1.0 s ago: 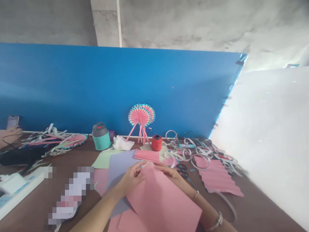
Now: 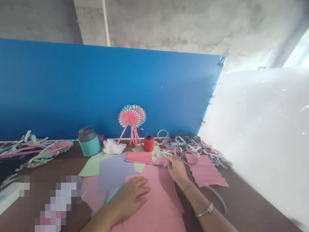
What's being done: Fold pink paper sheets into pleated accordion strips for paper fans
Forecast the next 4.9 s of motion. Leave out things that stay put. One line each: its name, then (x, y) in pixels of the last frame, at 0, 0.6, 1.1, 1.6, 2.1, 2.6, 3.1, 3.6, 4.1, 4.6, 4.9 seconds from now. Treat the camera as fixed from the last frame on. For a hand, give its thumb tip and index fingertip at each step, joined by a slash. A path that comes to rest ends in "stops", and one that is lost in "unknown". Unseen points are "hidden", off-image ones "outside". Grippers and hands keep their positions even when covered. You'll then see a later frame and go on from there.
flat pink paper sheet: (154, 197) (146, 207) stops
white tape roll: hidden hidden hidden (167, 152) (147, 164) (143, 165) (142, 165) (155, 156) (150, 161) (144, 170) (145, 168)
lavender paper sheet: (114, 171) (114, 171) (114, 171) (114, 171) (114, 171) (114, 171) (114, 171) (114, 171) (112, 166) (115, 166) (106, 164)
left hand: (144, 200)/(152, 190) (145, 196)/(150, 198) (145, 195)/(150, 199) (142, 189)/(149, 182) (143, 178)/(146, 170) (141, 173)/(142, 172) (139, 172)/(139, 163) (129, 177)/(122, 167) (120, 171)/(115, 165) (112, 169)/(115, 166) (105, 158)/(108, 155)
right hand: (170, 163)/(165, 161) (180, 162)/(174, 156) (178, 160)/(174, 158) (167, 158)/(167, 159) (147, 178)/(145, 177) (176, 156)/(176, 147) (149, 177)/(144, 177) (159, 166)/(155, 167) (155, 171)/(151, 172) (152, 176)/(147, 178) (152, 175)/(148, 176)

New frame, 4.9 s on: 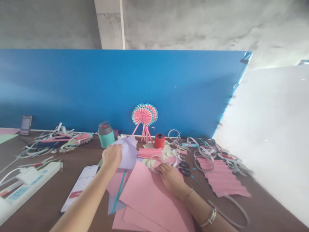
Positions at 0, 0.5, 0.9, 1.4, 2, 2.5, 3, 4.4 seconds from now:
white tape roll: (156, 164) (163, 161) (164, 161) (163, 161) (163, 160) (163, 161) (163, 161) (165, 155)
lavender paper sheet: (126, 152) (130, 153) (143, 178) (143, 179) (143, 179) (144, 184) (119, 177) (123, 156)
left hand: (119, 150)/(121, 149) (126, 152)/(126, 148) (133, 165)/(127, 157) (132, 173)/(129, 165) (142, 165)/(139, 153) (138, 163)/(139, 161) (112, 156)/(114, 156) (141, 159)/(139, 152)
right hand: (162, 172)/(158, 173) (168, 168)/(163, 167) (169, 168)/(163, 168) (168, 169)/(163, 169) (168, 168)/(162, 165) (169, 169)/(162, 166) (171, 172)/(162, 163) (169, 164)/(166, 164)

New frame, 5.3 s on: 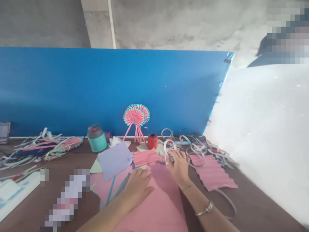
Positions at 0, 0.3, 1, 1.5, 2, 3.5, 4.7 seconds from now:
white tape roll: (170, 150) (172, 151) (154, 157) (170, 148) (154, 159) (171, 147) (151, 163)
left hand: (152, 187)/(153, 178) (150, 184)/(153, 177) (148, 174)/(146, 159) (144, 165)/(143, 158) (144, 169)/(146, 169) (142, 170)/(146, 163) (141, 166)/(140, 169)
right hand: (170, 156)/(168, 155) (170, 156)/(168, 154) (160, 162)/(156, 159) (169, 154)/(168, 150) (160, 161)/(157, 161) (171, 156)/(167, 151) (153, 174)/(152, 177)

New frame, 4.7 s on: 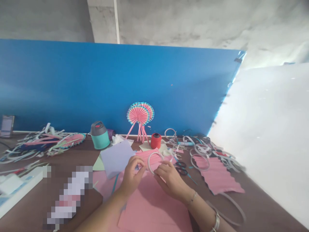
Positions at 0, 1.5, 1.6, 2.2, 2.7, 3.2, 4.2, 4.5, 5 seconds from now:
white tape roll: (156, 163) (177, 160) (177, 159) (178, 158) (192, 154) (191, 157) stops
white tape strip: hidden (150, 159) (151, 159) (151, 156) (143, 160) (149, 149) (153, 172) stops
right hand: (156, 174)/(155, 178) (174, 161)/(175, 168) (175, 160)/(177, 169) (177, 158)/(180, 166) (187, 151)/(187, 150) (169, 164)/(166, 147) (174, 175)/(169, 168) (175, 176)/(170, 170) (174, 175)/(170, 172)

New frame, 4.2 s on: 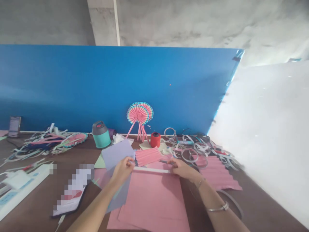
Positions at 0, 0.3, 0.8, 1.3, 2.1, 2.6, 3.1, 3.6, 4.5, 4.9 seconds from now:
right hand: (172, 173)/(168, 166) (174, 174)/(169, 168) (173, 173)/(169, 170) (173, 173)/(169, 170) (173, 172)/(169, 170) (173, 173)/(168, 170) (174, 173)/(168, 169) (176, 173)/(170, 169) (169, 173)/(168, 171) (160, 172)/(159, 170)

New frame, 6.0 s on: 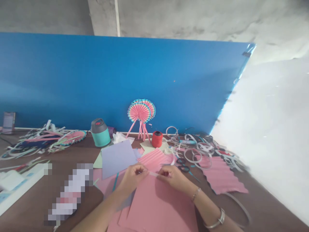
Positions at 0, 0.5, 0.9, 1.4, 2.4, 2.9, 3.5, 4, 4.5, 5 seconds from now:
flat pink paper sheet: (156, 201) (152, 192) (149, 180) (152, 192) (143, 179) (145, 181) (145, 176) (141, 181) (138, 181) (137, 181)
white tape strip: (154, 173) (152, 167) (150, 158) (150, 166) (147, 157) (148, 159) (147, 155) (141, 158) stops
left hand: (148, 171)/(146, 176) (145, 165)/(141, 170) (133, 157)/(131, 162) (145, 166)/(142, 171) (130, 154)/(128, 159) (132, 157)/(130, 159) (127, 153)/(122, 150) (162, 161)/(163, 163) (160, 165)/(161, 167) (159, 165)/(163, 167)
right hand: (158, 176)/(161, 181) (163, 172)/(166, 177) (168, 164)/(170, 169) (158, 172)/(157, 169) (165, 167)/(168, 170) (165, 167)/(171, 172) (167, 161)/(170, 168) (163, 164)/(163, 169) (162, 166)/(159, 170) (162, 167)/(159, 170)

